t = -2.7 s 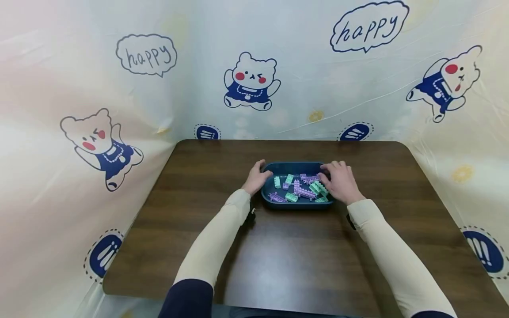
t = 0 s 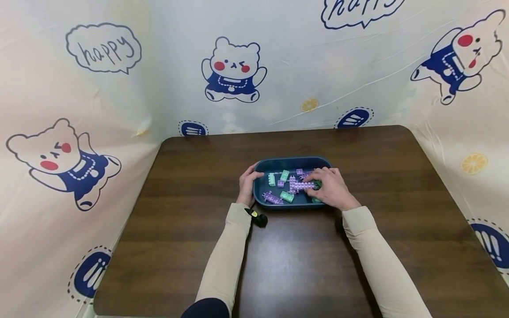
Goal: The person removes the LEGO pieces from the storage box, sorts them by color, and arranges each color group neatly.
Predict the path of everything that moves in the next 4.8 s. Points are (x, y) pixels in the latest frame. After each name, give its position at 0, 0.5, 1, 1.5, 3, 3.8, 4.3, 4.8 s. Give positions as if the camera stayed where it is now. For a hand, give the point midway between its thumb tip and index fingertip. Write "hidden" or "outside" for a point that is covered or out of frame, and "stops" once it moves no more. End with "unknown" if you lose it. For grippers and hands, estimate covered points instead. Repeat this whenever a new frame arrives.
long purple LEGO piece with pegs: (303, 185) (303, 185) (303, 184) (301, 187) (283, 219) (280, 225) stops
right hand: (298, 188) (298, 187) (297, 187) (294, 189) (276, 224) (277, 228) stops

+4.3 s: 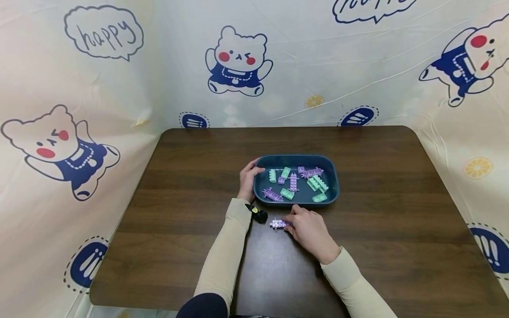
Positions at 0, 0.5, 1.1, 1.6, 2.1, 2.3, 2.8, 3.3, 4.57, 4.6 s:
right hand: (277, 225) (276, 227) (275, 227) (275, 227) (274, 227) (275, 207) (305, 183) (308, 186) stops

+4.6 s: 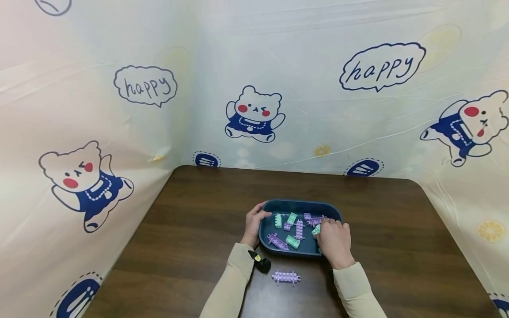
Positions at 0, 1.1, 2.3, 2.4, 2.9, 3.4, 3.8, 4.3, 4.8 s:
long purple LEGO piece with pegs: (316, 221) (316, 221) (313, 219) (312, 220) (312, 223) (311, 218) (314, 223) (315, 220) (313, 231)
long mint green LEGO brick: hidden (316, 228) (309, 245) stops
right hand: (313, 232) (307, 230) (307, 222) (308, 219) (309, 224) (306, 221) (303, 224) (305, 223) (306, 233)

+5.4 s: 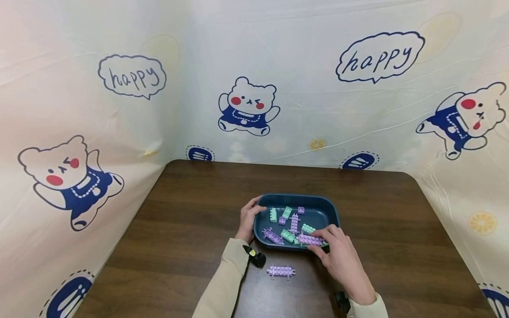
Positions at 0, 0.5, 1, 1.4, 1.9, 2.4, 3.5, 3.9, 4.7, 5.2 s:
long purple LEGO piece with pegs: (311, 240) (310, 253) (308, 263) (307, 266) (305, 266) (306, 267) (312, 267) stops
right hand: (303, 244) (303, 257) (300, 268) (300, 270) (299, 269) (299, 270) (305, 271) (305, 270) (311, 263) (307, 225)

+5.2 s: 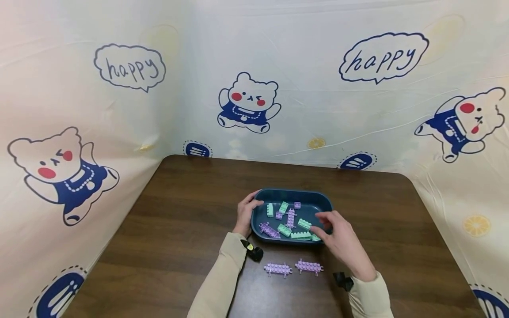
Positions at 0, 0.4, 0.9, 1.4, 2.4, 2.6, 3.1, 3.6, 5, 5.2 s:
long purple LEGO piece with pegs: (291, 217) (291, 217) (291, 217) (290, 217) (289, 217) (294, 214) (314, 217) (329, 230) (347, 258) (344, 261)
right hand: (305, 224) (292, 217) (291, 220) (284, 217) (285, 218) (287, 217) (305, 221) (321, 233) (340, 261) (338, 264)

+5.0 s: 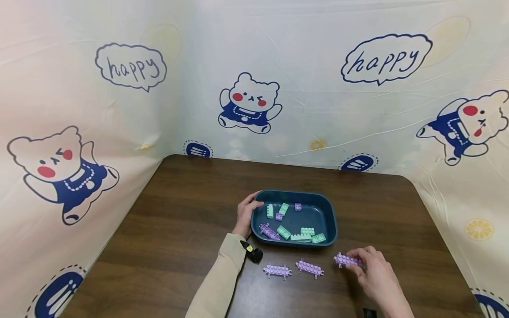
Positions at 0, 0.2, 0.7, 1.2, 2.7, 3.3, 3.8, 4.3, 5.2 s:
long purple LEGO piece with pegs: (348, 261) (344, 264) (343, 265) (343, 268) (342, 270) (348, 271) stops
right hand: (340, 264) (338, 267) (336, 269) (336, 271) (335, 273) (320, 222) (281, 225) (273, 234) (278, 227)

